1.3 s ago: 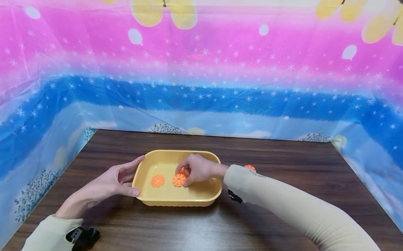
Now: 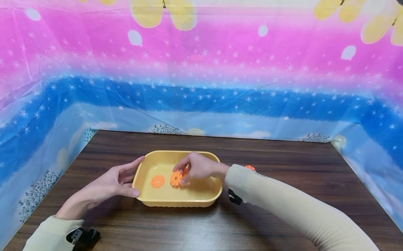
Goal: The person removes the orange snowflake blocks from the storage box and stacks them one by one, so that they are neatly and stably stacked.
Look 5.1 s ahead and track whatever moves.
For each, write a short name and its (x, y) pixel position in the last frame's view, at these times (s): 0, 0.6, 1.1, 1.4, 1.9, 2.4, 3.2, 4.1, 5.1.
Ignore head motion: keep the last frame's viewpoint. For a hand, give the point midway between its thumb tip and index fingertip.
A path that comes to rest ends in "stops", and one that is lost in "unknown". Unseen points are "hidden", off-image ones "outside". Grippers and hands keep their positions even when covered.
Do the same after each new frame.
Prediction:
orange snowflake block: (176, 179) (177, 173) (186, 168) (193, 164) (207, 162) (222, 161) (244, 165) (250, 170) (249, 171)
right hand: (175, 175) (176, 170) (185, 166) (190, 162) (204, 160) (219, 160) (240, 163) (246, 167) (246, 168)

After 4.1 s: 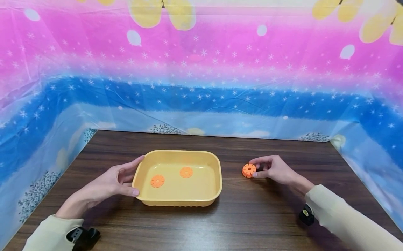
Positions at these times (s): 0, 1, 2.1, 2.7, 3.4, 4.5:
right hand: (246, 166) (245, 167) (242, 163) (225, 159) (200, 159) (180, 173)

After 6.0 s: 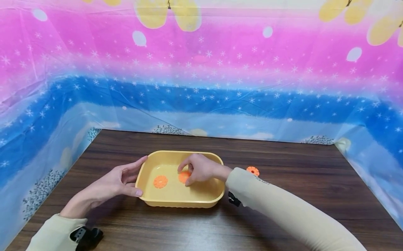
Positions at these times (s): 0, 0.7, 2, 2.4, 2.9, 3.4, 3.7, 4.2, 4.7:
orange snowflake block: (185, 177) (183, 181) (181, 182) (180, 179) (180, 175) (189, 170) (198, 167) (217, 161) (237, 162)
right hand: (180, 176) (182, 179) (179, 179) (179, 177) (180, 173) (187, 168) (195, 165) (214, 160) (233, 160)

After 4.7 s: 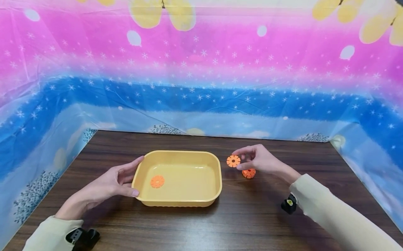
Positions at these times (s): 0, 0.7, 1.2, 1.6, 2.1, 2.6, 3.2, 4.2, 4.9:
orange snowflake block: (234, 161) (249, 167) stops
right hand: (229, 159) (244, 165) (245, 166) (245, 167) (245, 167) (245, 167) (246, 167) (207, 155) (162, 166)

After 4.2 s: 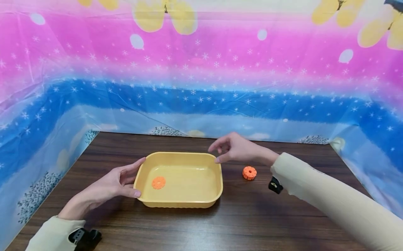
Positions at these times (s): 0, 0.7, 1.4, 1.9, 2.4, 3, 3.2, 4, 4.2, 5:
orange snowflake block: (159, 183) (159, 183) (159, 183) (158, 182) (159, 183) (160, 182) (159, 182) (157, 181) (157, 179) (158, 172)
right hand: (208, 156) (163, 167) (157, 176) (158, 179) (158, 181) (159, 181) (159, 180) (157, 178) (156, 177) (157, 169)

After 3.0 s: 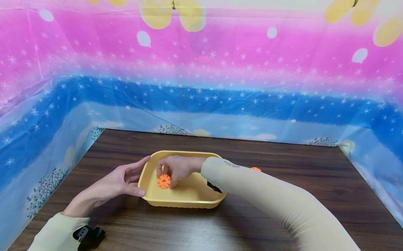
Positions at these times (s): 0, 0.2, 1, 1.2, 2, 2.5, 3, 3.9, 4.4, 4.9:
orange snowflake block: (164, 181) (164, 181) (162, 180) (162, 178) (163, 171) (169, 168) (177, 166) (206, 160) (227, 160) (244, 164)
right hand: (163, 180) (163, 179) (161, 177) (161, 176) (162, 168) (167, 165) (175, 164) (204, 158) (223, 159) (239, 162)

